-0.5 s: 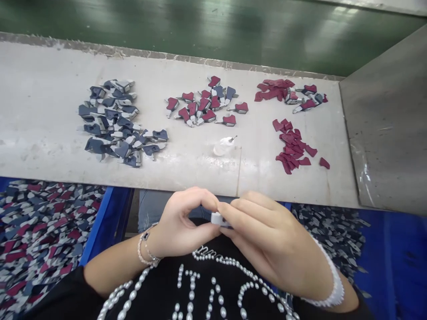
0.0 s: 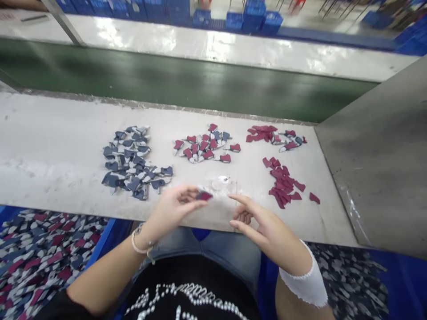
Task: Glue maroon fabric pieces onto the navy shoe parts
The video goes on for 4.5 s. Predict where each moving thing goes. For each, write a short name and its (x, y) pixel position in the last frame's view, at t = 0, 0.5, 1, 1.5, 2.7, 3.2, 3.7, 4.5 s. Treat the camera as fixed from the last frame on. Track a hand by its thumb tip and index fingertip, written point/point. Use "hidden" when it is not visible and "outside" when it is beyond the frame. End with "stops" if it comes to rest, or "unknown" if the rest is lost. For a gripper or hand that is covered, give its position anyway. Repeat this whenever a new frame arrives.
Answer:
clear plastic glue bottle: (222, 185) (220, 181) (252, 197) (265, 204) (254, 215) (255, 218) (258, 230) (259, 236)
navy and gray shoe part: (165, 172) (166, 169) (181, 171) (212, 204) (218, 209) (217, 211) (218, 214) (215, 210)
left hand: (209, 202)/(203, 196) (176, 168)/(176, 162) (186, 174)/(182, 154) (215, 219)/(215, 200) (217, 224)/(223, 209) (217, 226)/(223, 210) (215, 227)/(223, 213) (212, 222)/(221, 209)
right hand: (231, 219)/(225, 199) (219, 186)/(217, 176) (253, 206)/(244, 187) (245, 221)/(246, 201) (228, 223)/(241, 215) (231, 221)/(240, 211) (232, 234)/(249, 232) (232, 236)/(249, 235)

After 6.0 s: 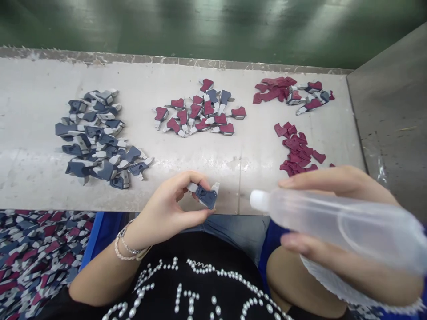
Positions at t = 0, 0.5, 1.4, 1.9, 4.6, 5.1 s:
clear plastic glue bottle: (250, 177) (231, 149) (231, 155) stops
navy and gray shoe part: (206, 196) (193, 184) (208, 186) (219, 190) hidden hidden
maroon fabric piece: hidden hidden (290, 146) (222, 198) hidden hidden
left hand: (210, 208)/(209, 192) (200, 190)/(192, 181) (212, 191)/(206, 183) (219, 196)/(219, 189) unknown

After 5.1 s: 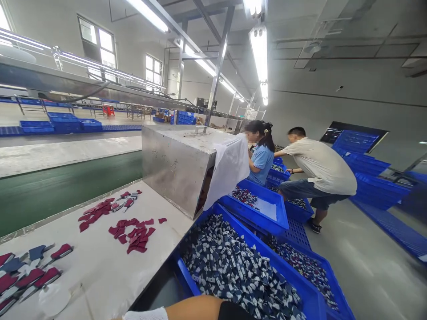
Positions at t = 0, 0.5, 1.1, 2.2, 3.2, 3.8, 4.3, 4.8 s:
clear plastic glue bottle: (53, 299) (53, 299) (47, 307) (63, 293) (99, 274) (74, 299) outside outside

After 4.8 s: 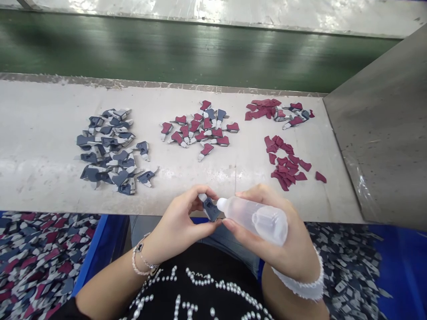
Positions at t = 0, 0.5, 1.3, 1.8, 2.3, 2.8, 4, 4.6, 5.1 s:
clear plastic glue bottle: (254, 219) (255, 223) (256, 229) (258, 230) (258, 232) (258, 235) (282, 210) (226, 170) (226, 170)
navy and gray shoe part: (211, 208) (209, 208) (209, 207) (210, 207) (210, 206) (208, 203) (205, 196) (194, 190) (196, 193)
left hand: (220, 220)/(217, 200) (221, 221)/(218, 200) (217, 222)/(219, 201) (215, 221)/(219, 200) (212, 219)/(218, 198) (209, 213)/(214, 194) (214, 209)/(207, 189) (200, 193)/(193, 185) unknown
right hand: (225, 218)/(237, 210) (223, 226)/(235, 214) (225, 232)/(238, 222) (227, 232)/(241, 224) (227, 236)/(240, 229) (227, 239)/(240, 233) (245, 215)/(256, 191) (218, 182)/(218, 161) (267, 141)/(270, 139)

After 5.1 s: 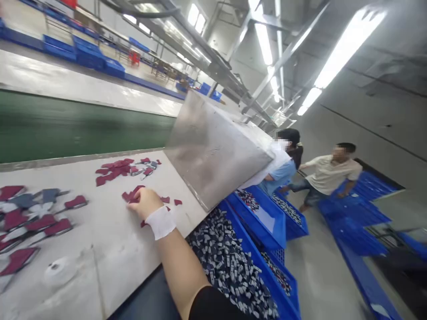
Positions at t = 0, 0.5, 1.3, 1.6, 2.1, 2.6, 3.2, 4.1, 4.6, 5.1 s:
maroon fabric piece: (131, 197) (111, 256) outside outside outside outside outside hidden hidden hidden
right hand: (130, 200)/(134, 196) (96, 252)/(103, 255) outside outside outside outside outside outside outside outside

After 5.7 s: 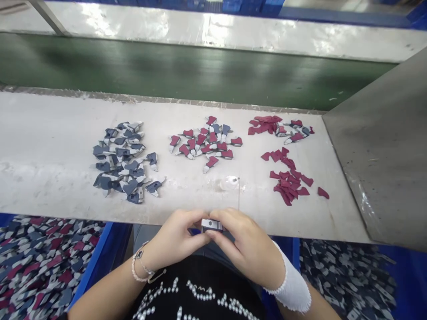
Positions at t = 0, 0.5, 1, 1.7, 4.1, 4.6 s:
clear plastic glue bottle: (230, 183) (230, 183) (237, 187) (277, 210) hidden (201, 222)
navy and gray shoe part: (211, 224) (202, 186) (195, 159) (195, 159) hidden hidden
navy and gray shoe part: (151, 160) (151, 160) (173, 167) (210, 202) hidden (195, 197)
left hand: (215, 231)/(214, 230) (161, 160)/(158, 144) (167, 165)/(165, 164) (217, 212)/(216, 182) unknown
right hand: (214, 229)/(211, 226) (236, 193)/(239, 179) (234, 191)/(234, 169) (264, 220)/(252, 193) unknown

